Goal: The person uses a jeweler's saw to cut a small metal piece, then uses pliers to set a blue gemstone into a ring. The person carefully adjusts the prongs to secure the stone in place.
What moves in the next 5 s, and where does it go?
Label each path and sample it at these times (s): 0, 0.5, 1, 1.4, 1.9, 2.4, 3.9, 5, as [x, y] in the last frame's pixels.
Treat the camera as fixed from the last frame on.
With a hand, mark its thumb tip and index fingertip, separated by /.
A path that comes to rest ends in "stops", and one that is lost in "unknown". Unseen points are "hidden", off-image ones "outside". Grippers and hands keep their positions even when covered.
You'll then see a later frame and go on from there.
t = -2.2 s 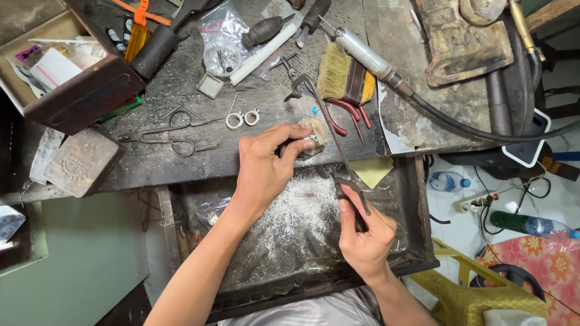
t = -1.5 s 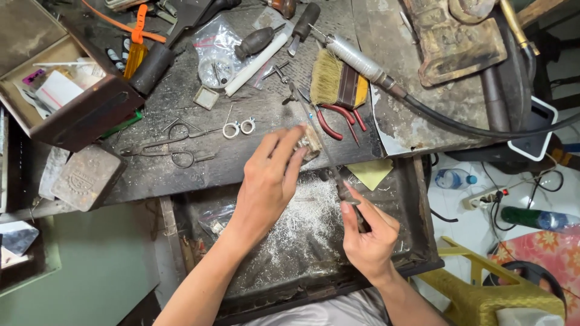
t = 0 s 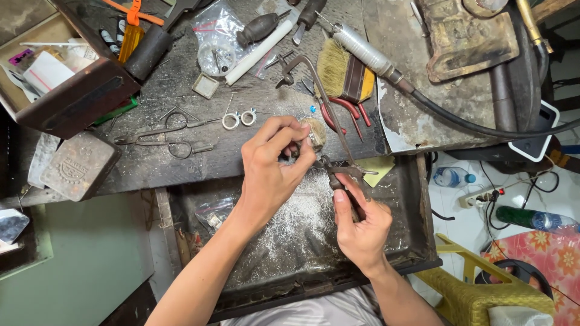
jeweler's saw: [343, 140] [361, 136] [351, 151] [351, 153] [362, 156] [350, 151] [350, 165] [349, 165]
right hand: [337, 196]/[339, 175] [342, 202]/[342, 179] [338, 212]/[340, 192] [337, 215]/[340, 194] [344, 220]/[346, 199] [336, 210]/[340, 188] [343, 225]/[349, 208] [339, 221]/[345, 203]

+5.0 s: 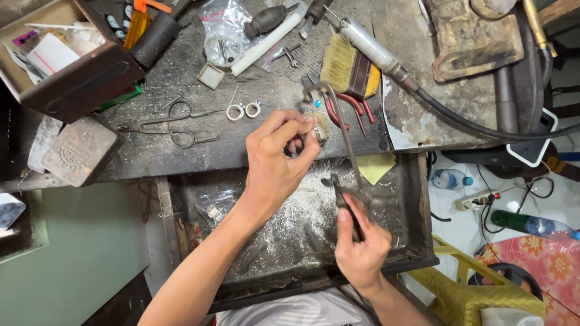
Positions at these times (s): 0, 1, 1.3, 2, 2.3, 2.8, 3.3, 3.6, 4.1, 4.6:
jeweler's saw: [352, 161] [351, 159] [341, 152] [341, 165] [342, 165] [340, 160] [342, 165] [342, 163] [335, 165] [330, 154]
right hand: [340, 217]/[347, 199] [342, 213]/[348, 196] [339, 202]/[344, 186] [342, 216]/[341, 215] [340, 216]/[338, 211] [338, 211]/[340, 199] [339, 219]/[344, 203] [338, 218]/[341, 205] [352, 209]/[356, 190] [345, 198]/[349, 181]

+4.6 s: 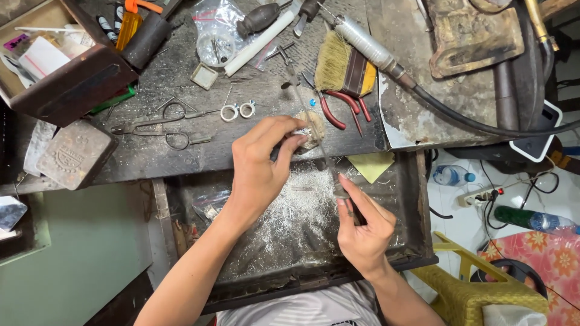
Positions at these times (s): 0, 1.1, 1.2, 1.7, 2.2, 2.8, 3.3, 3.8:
jeweler's saw: [324, 154] [346, 136] [348, 135] [362, 132] [365, 134] [360, 153] [351, 141] [351, 140]
right hand: [341, 198]/[344, 181] [340, 192]/[336, 172] [341, 192]/[337, 172] [345, 187]/[339, 164] [351, 193]/[344, 169] [346, 218]/[349, 198] [337, 196]/[340, 175] [337, 194]/[340, 175]

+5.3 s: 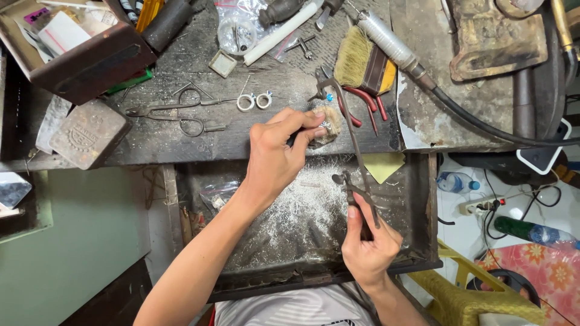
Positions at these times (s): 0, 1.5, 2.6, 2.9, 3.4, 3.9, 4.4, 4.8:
jeweler's saw: [360, 161] [362, 159] [365, 159] [361, 160] [360, 147] [358, 147] [330, 143] [341, 140]
right hand: [352, 211]/[358, 197] [353, 218]/[360, 203] [354, 216]/[360, 199] [353, 219]/[361, 201] [351, 207]/[356, 190] [350, 204]/[357, 186] [355, 190]/[362, 172] [352, 187]/[353, 172]

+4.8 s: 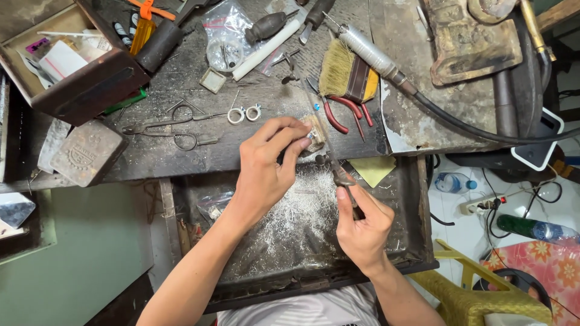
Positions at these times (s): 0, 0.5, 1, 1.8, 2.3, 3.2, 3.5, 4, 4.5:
jeweler's saw: [327, 147] [342, 140] [348, 139] [364, 135] [355, 140] [349, 144] [347, 154] [345, 150] [342, 142]
right hand: [340, 191]/[341, 177] [343, 191]/[339, 172] [343, 189]/[337, 167] [346, 191]/[341, 167] [342, 194]/[341, 173] [338, 200]/[342, 180] [339, 208]/[345, 191] [343, 202]/[348, 184] [340, 193]/[343, 176]

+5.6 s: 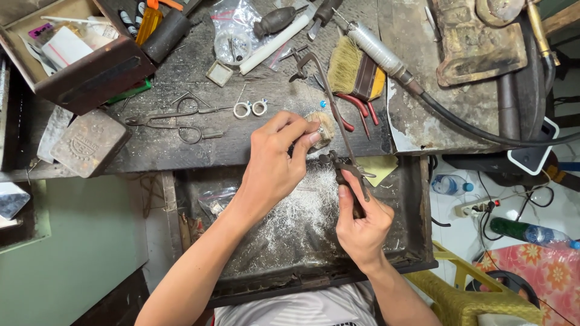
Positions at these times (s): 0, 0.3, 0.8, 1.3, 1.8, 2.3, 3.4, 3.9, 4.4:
jeweler's saw: [345, 139] [342, 141] [338, 143] [343, 154] [350, 163] [345, 149] [340, 162] [307, 162] [314, 165]
left hand: [317, 132]/[319, 131] [316, 131]/[318, 132] [313, 132]/[313, 134] [312, 133]/[315, 134] [312, 133]/[316, 132] [313, 133]/[315, 134] [311, 133]/[308, 144] [316, 136]/[318, 122] [302, 140]/[319, 123]
right hand: [347, 189]/[346, 173] [347, 188]/[345, 170] [344, 191]/[345, 177] [346, 201]/[349, 188] [349, 211]/[356, 197] [347, 198]/[351, 183] [353, 205]/[359, 190] [347, 198]/[350, 183] [352, 206]/[356, 190]

